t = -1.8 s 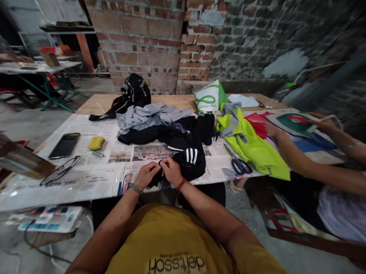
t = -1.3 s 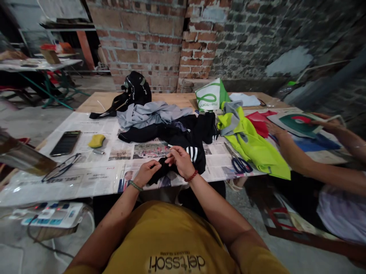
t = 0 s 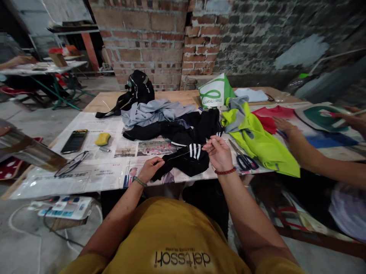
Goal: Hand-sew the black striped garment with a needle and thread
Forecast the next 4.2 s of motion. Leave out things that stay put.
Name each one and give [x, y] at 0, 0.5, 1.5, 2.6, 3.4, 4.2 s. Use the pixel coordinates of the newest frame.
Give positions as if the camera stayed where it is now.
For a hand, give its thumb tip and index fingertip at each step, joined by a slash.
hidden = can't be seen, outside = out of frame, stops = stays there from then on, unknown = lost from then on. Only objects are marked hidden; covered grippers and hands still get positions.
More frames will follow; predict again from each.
black sock with white stripes: [181, 161] [180, 162] [179, 162] [187, 159] [189, 161] [186, 160]
sewing needle with thread: [216, 136] [200, 148] [201, 147] [204, 147] [202, 148] [200, 148]
left hand: [164, 163]/[163, 164] [165, 165]/[164, 164] [159, 161]/[158, 153] [181, 160]/[185, 152] [183, 165]/[187, 160] [172, 165]/[171, 166]
right hand: [211, 140]/[211, 138] [201, 149]/[200, 149] [201, 147]/[201, 147] [206, 147]/[204, 146] [204, 149]/[202, 148] [201, 150]/[199, 150]

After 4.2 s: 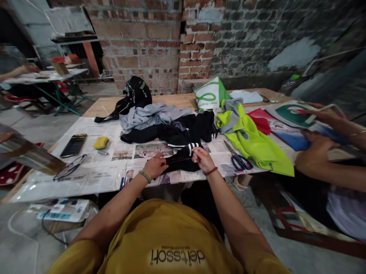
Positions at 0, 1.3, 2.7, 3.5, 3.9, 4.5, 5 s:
sewing needle with thread: [193, 149] [190, 150] [156, 168] [157, 167] stops
left hand: [167, 166]/[166, 167] [165, 166]/[162, 165] [151, 166]/[152, 164] [152, 167]/[154, 166] [154, 168]/[156, 168] stops
right hand: [194, 150]/[193, 151] [191, 151]/[189, 151] [157, 171]/[155, 174] [158, 170]/[156, 172] [159, 170]/[158, 172] [161, 170]/[159, 169] [160, 171]/[159, 166]

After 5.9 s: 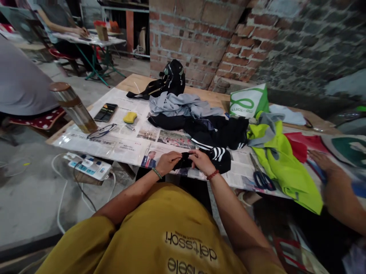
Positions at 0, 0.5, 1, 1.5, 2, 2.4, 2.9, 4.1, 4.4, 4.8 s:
sewing needle with thread: [189, 153] [188, 155] [188, 158] [191, 158] [191, 157] [187, 157] [185, 158] [188, 150] [197, 143] [215, 131]
left hand: [179, 158]/[183, 157] [179, 158]/[183, 158] [180, 158]/[183, 158] [183, 162]/[185, 162] [183, 164]/[184, 163] [183, 163]/[183, 163] [182, 163]/[183, 162] [180, 158]/[180, 159] stops
right hand: [190, 156]/[187, 152] [189, 159]/[186, 156] [189, 159]/[188, 160] [192, 158]/[192, 159] [191, 157]/[191, 159] [189, 155]/[186, 158] [185, 158]/[185, 159] [190, 146]/[193, 147] [199, 139]/[200, 142] [216, 131]/[216, 131]

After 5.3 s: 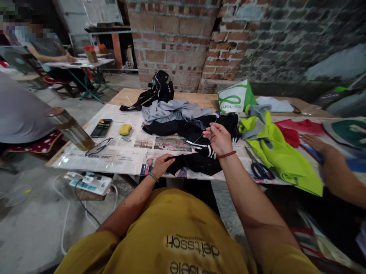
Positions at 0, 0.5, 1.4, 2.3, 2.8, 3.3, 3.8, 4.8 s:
sewing needle with thread: [210, 126] [184, 145] [177, 155] [175, 150] [174, 155] [179, 163] [176, 160] [176, 156]
right hand: [211, 125]/[211, 125] [187, 146]/[183, 146] [183, 156]/[176, 158] [175, 150]/[178, 155] [175, 152]/[177, 158] [181, 163]/[181, 164] [177, 162]/[176, 160] [179, 157]/[177, 158]

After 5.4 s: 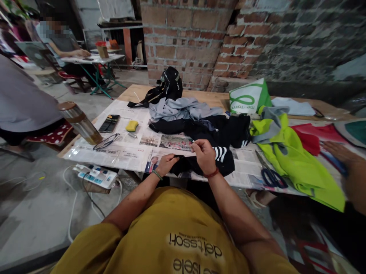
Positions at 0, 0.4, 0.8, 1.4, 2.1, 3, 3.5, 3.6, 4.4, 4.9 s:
black sock with white stripes: [197, 165] [198, 165] [200, 165] [207, 163] [204, 164] [204, 164] [204, 164] stops
sewing needle with thread: [192, 144] [191, 135] [198, 127] [183, 153] [179, 161] [179, 160] [179, 159] [179, 159] [180, 159] [182, 160]
left hand: [178, 158]/[172, 164] [179, 158]/[176, 162] [179, 158]/[178, 160] [175, 156]/[174, 160] [176, 158]/[176, 156] [178, 161]/[178, 160] [177, 160]/[177, 158] [177, 160]/[177, 158] [178, 160]/[179, 159] [179, 162]/[181, 161]
right hand: [192, 144]/[192, 146] [190, 132]/[192, 135] [199, 126]/[199, 127] [184, 153]/[182, 153] [180, 164]/[178, 166] [180, 164]/[179, 166] [180, 162]/[177, 163] [180, 162]/[177, 162] [181, 162]/[180, 163] [183, 162]/[186, 162]

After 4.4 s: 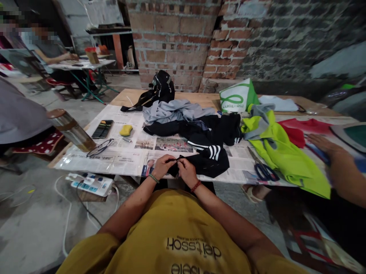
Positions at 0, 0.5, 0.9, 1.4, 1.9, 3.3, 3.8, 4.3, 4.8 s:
sewing needle with thread: [177, 160] [179, 161] [193, 146] [176, 156] [178, 154] [202, 128] [177, 153] stops
right hand: [178, 163]/[177, 164] [179, 162]/[183, 162] [193, 149]/[191, 148] [177, 157]/[177, 158] [178, 152]/[181, 152] [202, 127]/[202, 128] [180, 155]/[176, 157] [183, 160]/[174, 160] [182, 160]/[175, 159]

